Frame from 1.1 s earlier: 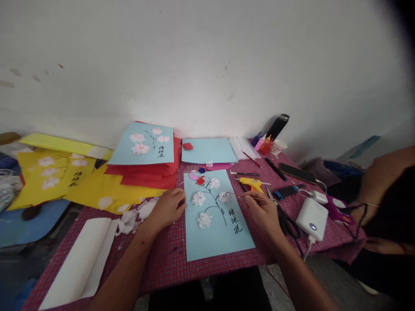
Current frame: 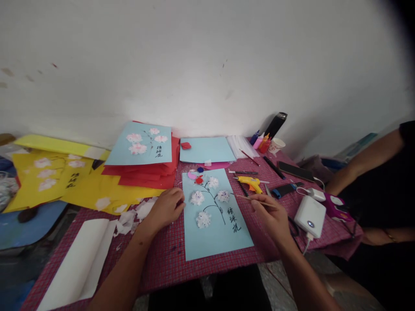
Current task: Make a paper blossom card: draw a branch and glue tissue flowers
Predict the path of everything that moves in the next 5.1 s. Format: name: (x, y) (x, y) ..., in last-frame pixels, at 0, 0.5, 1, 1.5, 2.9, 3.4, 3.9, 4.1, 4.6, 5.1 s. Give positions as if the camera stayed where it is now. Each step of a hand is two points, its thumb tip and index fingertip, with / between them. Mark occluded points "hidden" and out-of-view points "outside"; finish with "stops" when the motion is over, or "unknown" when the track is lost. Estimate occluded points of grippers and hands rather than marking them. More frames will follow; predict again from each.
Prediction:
thin wooden paintbrush: (254, 200) (319, 198) (248, 196) (211, 195) (210, 169) (209, 170) (214, 168) (218, 180) (210, 193) (210, 191)
right hand: (253, 201)/(250, 199) (306, 194)/(305, 186) unknown

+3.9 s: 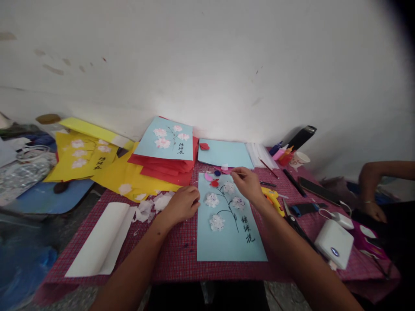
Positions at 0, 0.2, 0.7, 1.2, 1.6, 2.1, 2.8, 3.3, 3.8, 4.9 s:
thin wooden paintbrush: (235, 173) (239, 185) (229, 197) (229, 196) (230, 198) (230, 198) (227, 200) (230, 200) (232, 197) (232, 202)
right hand: (233, 173)/(231, 174) (240, 185)/(238, 186) (228, 198)/(226, 200) (228, 198)/(226, 199) (229, 199)/(227, 201) (230, 199)/(228, 200) (228, 201)/(226, 203) (229, 201)/(226, 202) (231, 200)/(228, 201) (233, 202)/(231, 205)

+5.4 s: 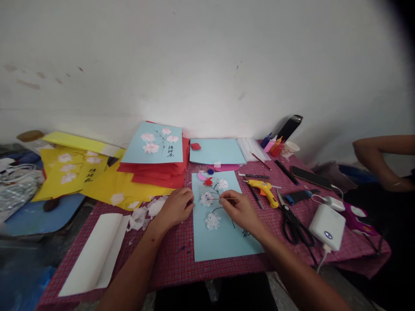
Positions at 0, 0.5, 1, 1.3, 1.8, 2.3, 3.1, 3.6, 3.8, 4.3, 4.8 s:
thin wooden paintbrush: (222, 199) (247, 189) (281, 228) (277, 231) (238, 226) (234, 227) (227, 164) (219, 168) (219, 169) (221, 167) (240, 164)
right hand: (223, 200)/(221, 202) (246, 191)/(242, 189) (286, 229)/(283, 226) (282, 234)/(278, 231) (238, 228)/(234, 230) (232, 230)/(228, 231) (226, 165)/(226, 166) (219, 169)/(218, 170) (219, 169)/(218, 170) (221, 168)/(220, 169) (239, 162)/(237, 167)

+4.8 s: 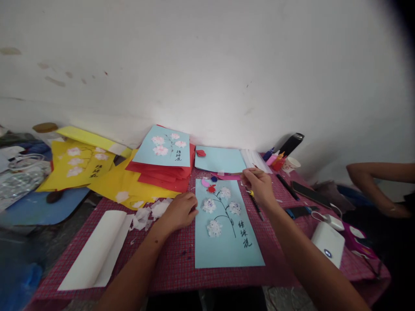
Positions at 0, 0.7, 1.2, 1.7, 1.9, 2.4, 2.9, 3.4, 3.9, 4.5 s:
thin wooden paintbrush: (245, 174) (235, 186) (236, 187) (237, 187) (237, 187) (236, 187) (235, 188) (237, 184) (224, 176) (223, 175)
right hand: (245, 171)/(242, 177) (237, 184)/(236, 187) (239, 186)/(237, 188) (239, 185)/(237, 187) (239, 185)/(237, 188) (239, 185)/(238, 187) (237, 185)/(236, 189) (238, 183)/(237, 185) (224, 177)/(222, 178) (225, 178)/(224, 179)

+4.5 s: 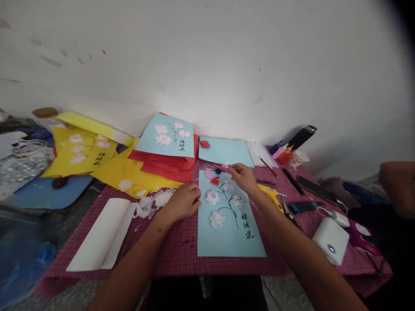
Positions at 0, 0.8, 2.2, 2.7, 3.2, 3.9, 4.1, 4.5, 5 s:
thin wooden paintbrush: (227, 167) (237, 216) (234, 219) (232, 219) (232, 216) (232, 216) (234, 217) (235, 218) (231, 216)
right hand: (229, 170)/(228, 170) (239, 217)/(237, 220) (236, 219)/(232, 221) (234, 219)/(231, 222) stops

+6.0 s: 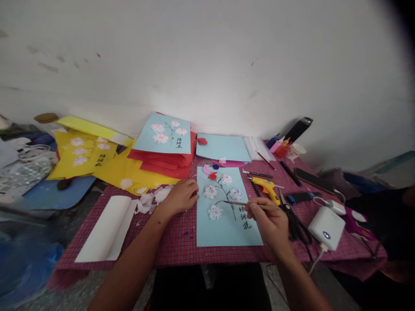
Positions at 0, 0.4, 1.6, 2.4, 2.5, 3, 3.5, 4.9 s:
thin wooden paintbrush: (250, 205) (274, 223) (280, 225) (268, 221) (269, 222) (271, 228) (272, 229) (245, 224)
left hand: (198, 195)/(197, 195) (194, 183)/(195, 184) (186, 179)/(188, 178) (188, 183)/(195, 181) (189, 185)/(197, 184) (195, 189)/(202, 189) (198, 193)/(203, 188) (200, 194)/(202, 192)
right hand: (252, 206)/(249, 209) (282, 224)/(278, 224) (285, 229)/(282, 224) (277, 225)/(275, 221) (277, 226)/(275, 222) (275, 231)/(272, 227) (278, 232)/(274, 229) (245, 226)/(243, 224)

